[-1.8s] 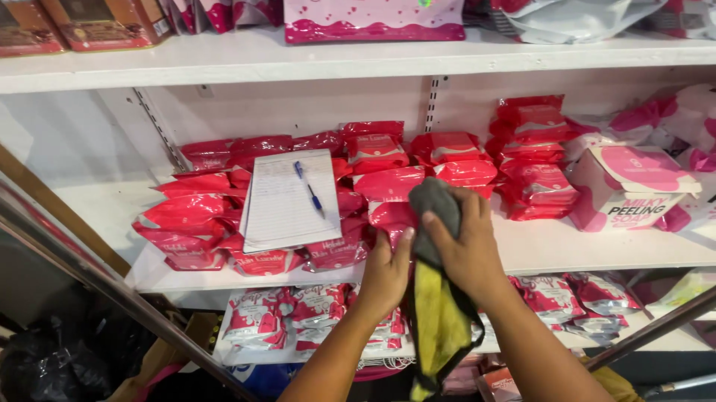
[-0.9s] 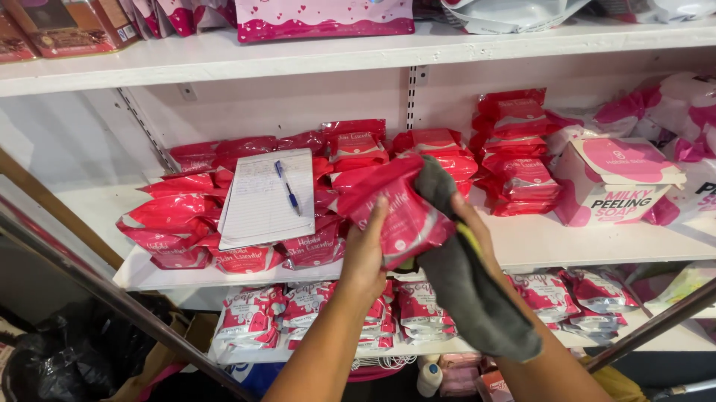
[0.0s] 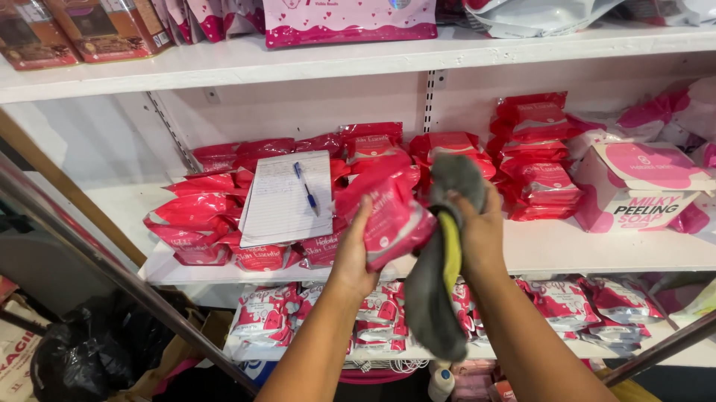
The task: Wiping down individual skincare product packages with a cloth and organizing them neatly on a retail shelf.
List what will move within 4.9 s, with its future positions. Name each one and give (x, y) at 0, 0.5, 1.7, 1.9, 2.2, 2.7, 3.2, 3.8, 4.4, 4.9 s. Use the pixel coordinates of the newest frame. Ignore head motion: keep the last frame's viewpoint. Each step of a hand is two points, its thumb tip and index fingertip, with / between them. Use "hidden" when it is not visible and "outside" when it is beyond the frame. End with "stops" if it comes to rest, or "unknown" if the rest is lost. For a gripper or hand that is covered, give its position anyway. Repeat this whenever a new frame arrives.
grey and yellow cloth: (443, 251) (393, 269) (449, 235) (455, 177) (381, 194) (391, 211) (401, 192) stops
red Habibi Skin Essentials pouch: (387, 212) (362, 188) (394, 195) (368, 196) (336, 184) (333, 172) (364, 185) (396, 181) (554, 160) (559, 153)
left hand: (363, 200)/(386, 201) (373, 199)/(358, 187) (368, 201)/(373, 189) (345, 193)/(349, 188) (313, 184)/(315, 169) (319, 174)/(316, 164) (318, 173)/(328, 162) (375, 189)/(373, 166) (571, 196)/(527, 164) (568, 186)/(547, 158)
right hand: (454, 193)/(465, 178) (394, 239)/(427, 205) (432, 184)/(454, 151) (436, 163)/(479, 128) (382, 172)/(382, 137) (369, 157)/(381, 143) (356, 180)/(359, 165) (423, 172)/(411, 170) (581, 188)/(598, 146) (583, 176)/(601, 142)

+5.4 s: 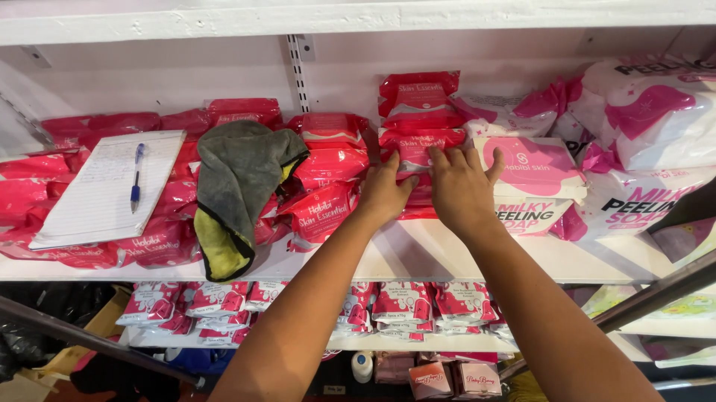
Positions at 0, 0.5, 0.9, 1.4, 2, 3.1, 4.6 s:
grey and yellow cloth: (239, 188) (239, 188) (239, 188) (239, 188) (239, 188) (239, 188) (317, 222)
left hand: (416, 180)/(395, 149) (414, 210)/(416, 167) (410, 213)/(415, 169) (413, 220)/(417, 171) (398, 214)/(389, 164) (152, 247)/(123, 197) (246, 238)/(227, 195)
right hand: (435, 171)/(435, 148) (427, 210)/(431, 168) (424, 211)/(430, 168) (423, 216)/(430, 168) (430, 219)/(428, 168) (174, 232)/(192, 179) (333, 222)/(340, 211)

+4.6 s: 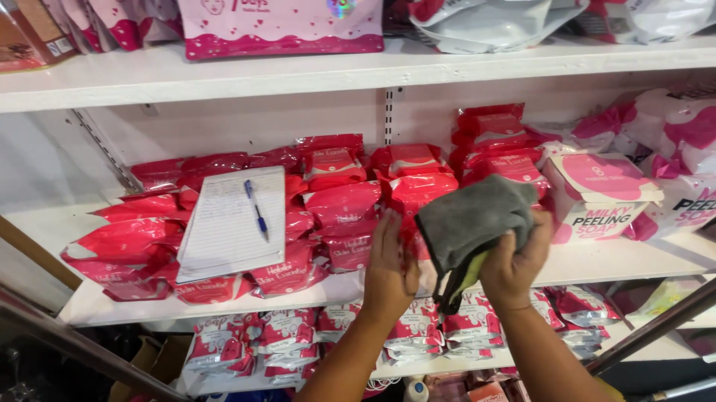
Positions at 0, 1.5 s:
grey and yellow cloth: (472, 232) (449, 279)
left hand: (411, 251)/(394, 215) (442, 269)/(435, 242)
right hand: (509, 228)/(512, 219) (476, 259)/(495, 230)

